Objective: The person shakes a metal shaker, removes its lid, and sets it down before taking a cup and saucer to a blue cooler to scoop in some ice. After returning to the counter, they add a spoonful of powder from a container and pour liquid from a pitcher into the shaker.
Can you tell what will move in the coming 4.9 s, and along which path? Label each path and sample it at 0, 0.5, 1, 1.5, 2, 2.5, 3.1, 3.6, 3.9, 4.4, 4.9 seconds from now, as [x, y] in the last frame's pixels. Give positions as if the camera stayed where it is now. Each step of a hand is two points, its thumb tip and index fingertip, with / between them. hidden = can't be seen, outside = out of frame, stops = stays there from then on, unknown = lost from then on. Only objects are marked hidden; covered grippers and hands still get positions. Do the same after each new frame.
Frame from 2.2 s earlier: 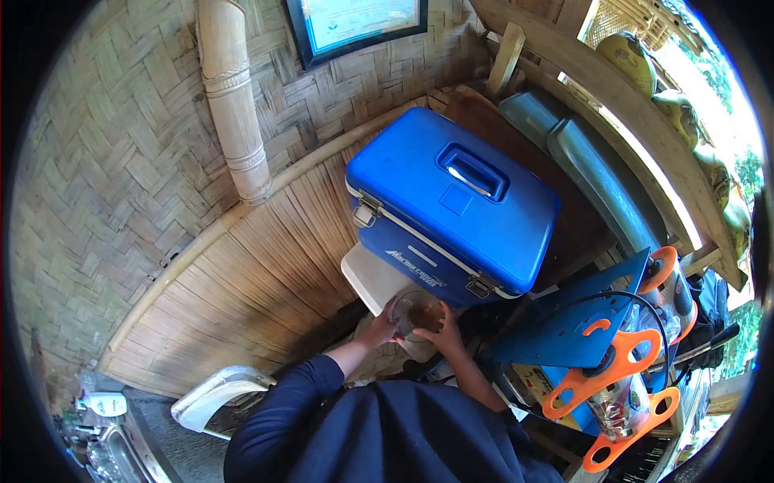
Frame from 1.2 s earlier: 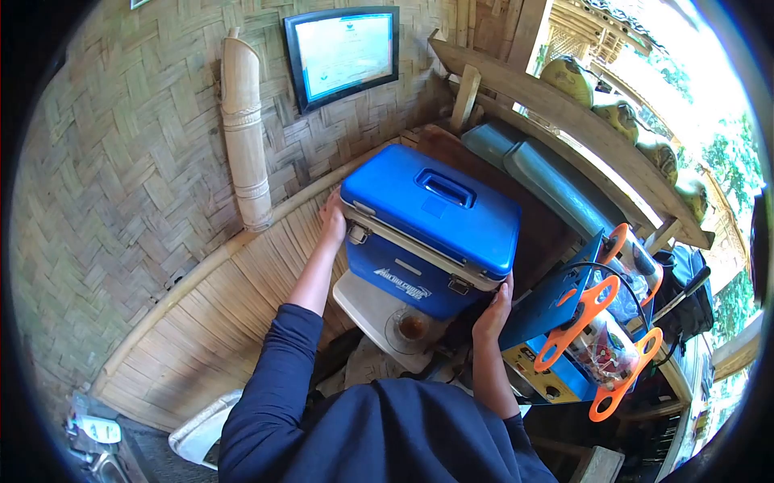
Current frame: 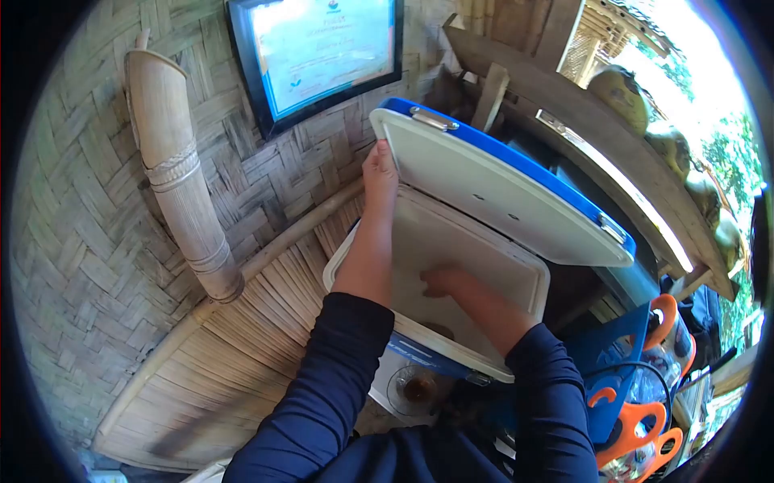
blue cooler lid: [502, 187] [505, 185] [504, 185] [500, 184] [500, 182] [495, 185] [488, 189] [486, 188] [486, 188] [490, 188] [494, 187]
metal ice scoop: [438, 328] [440, 333] [438, 331] [435, 329] [433, 326] [414, 291] [406, 286] [400, 267] [388, 289] [384, 298] [396, 274]
right hand: [426, 297]/[426, 281] [418, 335]/[424, 325] [406, 338]/[411, 327] [398, 340]/[404, 336] [424, 314]/[426, 312] [428, 292]/[427, 284] [419, 287]/[421, 281] [415, 281]/[418, 278] [406, 291]/[409, 290] [398, 299]/[401, 299] [416, 274]/[415, 276]

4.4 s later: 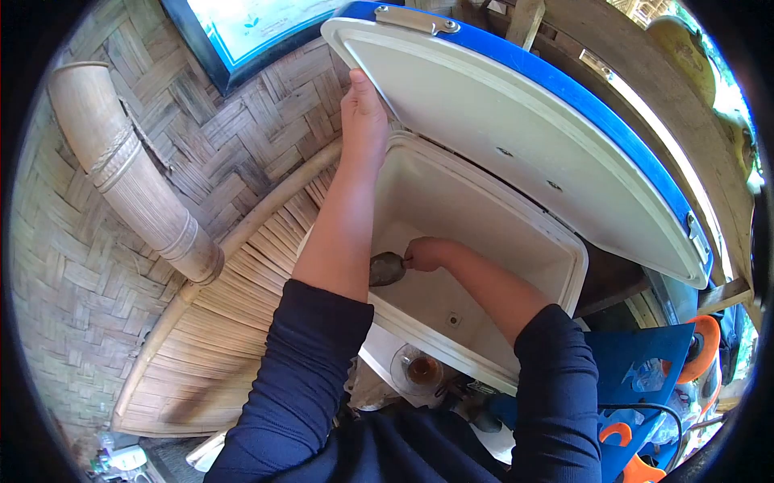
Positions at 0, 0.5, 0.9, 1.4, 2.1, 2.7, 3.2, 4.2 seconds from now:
blue cooler lid: [522, 139] [523, 136] [525, 136] [528, 139] [543, 130] [544, 137] [542, 141] [536, 148]
metal ice scoop: [387, 268] [395, 250] [392, 258] [392, 244] [455, 235] [438, 423] [447, 394] [462, 247]
left hand: [348, 66]/[389, 65] [353, 66]/[389, 66] [352, 67]/[387, 68] [352, 66]/[382, 68] [366, 68]/[380, 72] [365, 69]/[380, 77] [359, 70]/[384, 77] [358, 87]/[394, 106]
right hand: [406, 267]/[411, 266] [422, 247]/[423, 247] [416, 252]/[417, 253] [423, 241]/[420, 244] [497, 266]/[495, 270] [461, 450]/[459, 444] [459, 420]/[462, 415] [490, 269]/[499, 259]

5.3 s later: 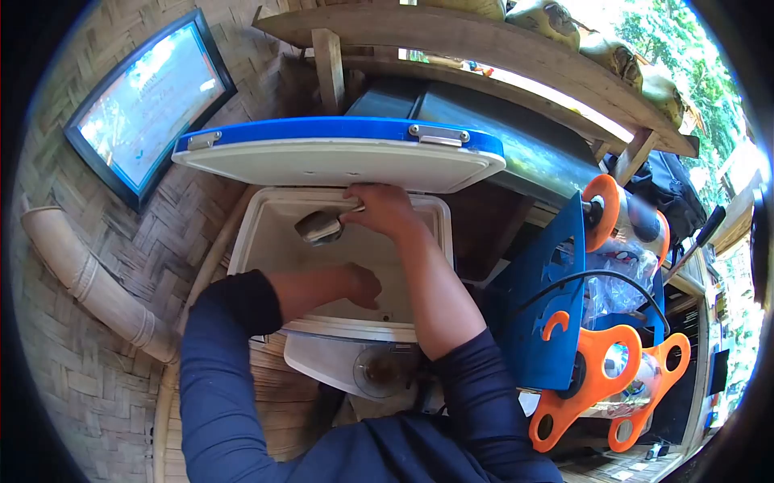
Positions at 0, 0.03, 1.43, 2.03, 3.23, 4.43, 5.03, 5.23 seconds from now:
blue cooler lid: [340, 155] [340, 153] [336, 147] [332, 199] [329, 159] [331, 156] stops
metal ice scoop: [321, 227] [320, 227] [321, 229] [336, 249] [378, 303] [314, 303] [304, 271] [309, 271]
left hand: [379, 304]/[368, 293] [374, 305]/[365, 293] [334, 272]/[342, 267] [312, 198]/[310, 190] [299, 186]/[297, 188] [301, 184]/[297, 194] stops
right hand: [345, 221]/[351, 196] [345, 221]/[350, 196] [343, 221]/[349, 196] [344, 230]/[356, 222] [382, 295]/[389, 289] [329, 298]/[337, 298] [329, 262]/[333, 268] [334, 262]/[338, 267]

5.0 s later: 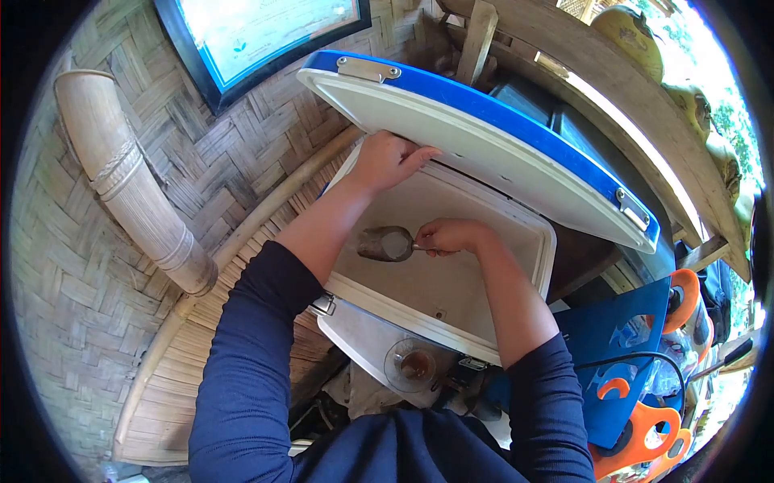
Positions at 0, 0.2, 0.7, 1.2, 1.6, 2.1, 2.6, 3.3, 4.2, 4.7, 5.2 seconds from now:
blue cooler lid: [484, 142] [483, 143] [482, 142] [480, 143] [480, 142] [481, 143] [481, 143] [483, 142] [473, 162] [480, 186] [475, 203]
metal ice scoop: [387, 244] [392, 245] [384, 239] [440, 253] [417, 261] [407, 296] [387, 281] [378, 238] [441, 321] [447, 404] [440, 397]
left hand: [435, 156]/[418, 160] [436, 155]/[415, 163] [433, 153]/[418, 162] [438, 154]/[419, 165] [436, 153]/[418, 164] [438, 155]/[418, 164] [435, 154]/[417, 164] [436, 154]/[419, 164] [431, 168]/[410, 160] [398, 190]/[400, 179] [377, 190]/[394, 194]
right hand: [420, 245]/[419, 251] [424, 246]/[423, 252] [418, 241]/[417, 249] [452, 252]/[454, 251] [424, 269]/[425, 264] [419, 292]/[429, 293] [413, 271]/[412, 267] [412, 236]/[419, 246] [488, 338]/[481, 331] [470, 427]/[467, 422] [460, 416]/[466, 402]

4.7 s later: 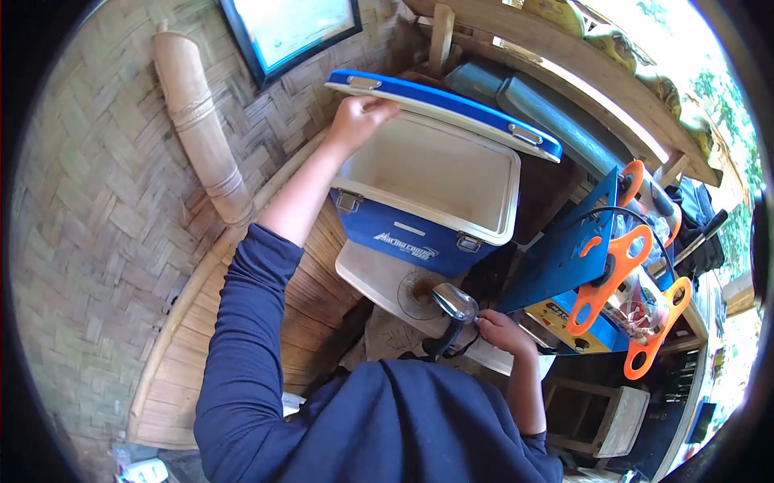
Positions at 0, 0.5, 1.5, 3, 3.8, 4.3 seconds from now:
glass cup of tea: [423, 291] [423, 291] [423, 291] [424, 296] [416, 339] [467, 387]
clear glass saucer: [420, 298] [420, 298] [420, 298] [414, 303] [401, 338] [446, 382]
blue cooler lid: [445, 112] [444, 119] [425, 161] stops
left hand: [394, 103]/[395, 105] [383, 104]/[392, 109] [377, 174]/[381, 181] [409, 319]/[396, 298] [386, 356]/[379, 324] [425, 388]/[436, 352]
right hand: [479, 319]/[476, 321] [469, 318]/[472, 306] [492, 249]/[485, 238] [420, 313]/[435, 282] [402, 362]/[433, 325] [441, 405]/[490, 374]

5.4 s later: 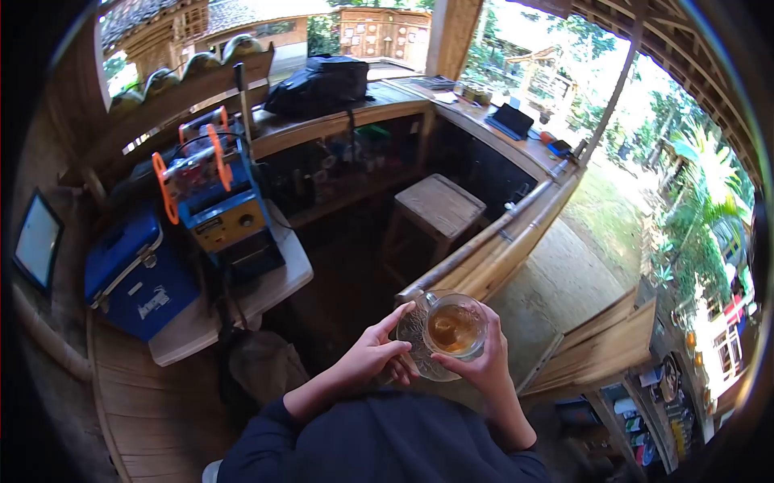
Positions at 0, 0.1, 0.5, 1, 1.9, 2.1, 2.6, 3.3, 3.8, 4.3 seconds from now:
glass cup of tea: [456, 326] [485, 335] [542, 338] [546, 335] [553, 329] [568, 340] [562, 384] [620, 475] [640, 480] [669, 458]
clear glass saucer: [429, 343] [451, 349] [499, 355] [531, 370] [507, 345] [523, 356] [521, 393] [584, 473] [611, 478] [648, 458]
left hand: [409, 346]/[411, 306] [437, 352]/[440, 313] [500, 354]/[499, 321] [536, 364]/[539, 334] [509, 342]/[514, 308] [526, 345]/[537, 316] [529, 372]/[547, 355] [609, 462]/[622, 448] [638, 465]/[646, 457] [670, 444]/[673, 440]
right hand: [434, 357]/[474, 303] [461, 363]/[502, 313] [521, 363]/[553, 322] unknown

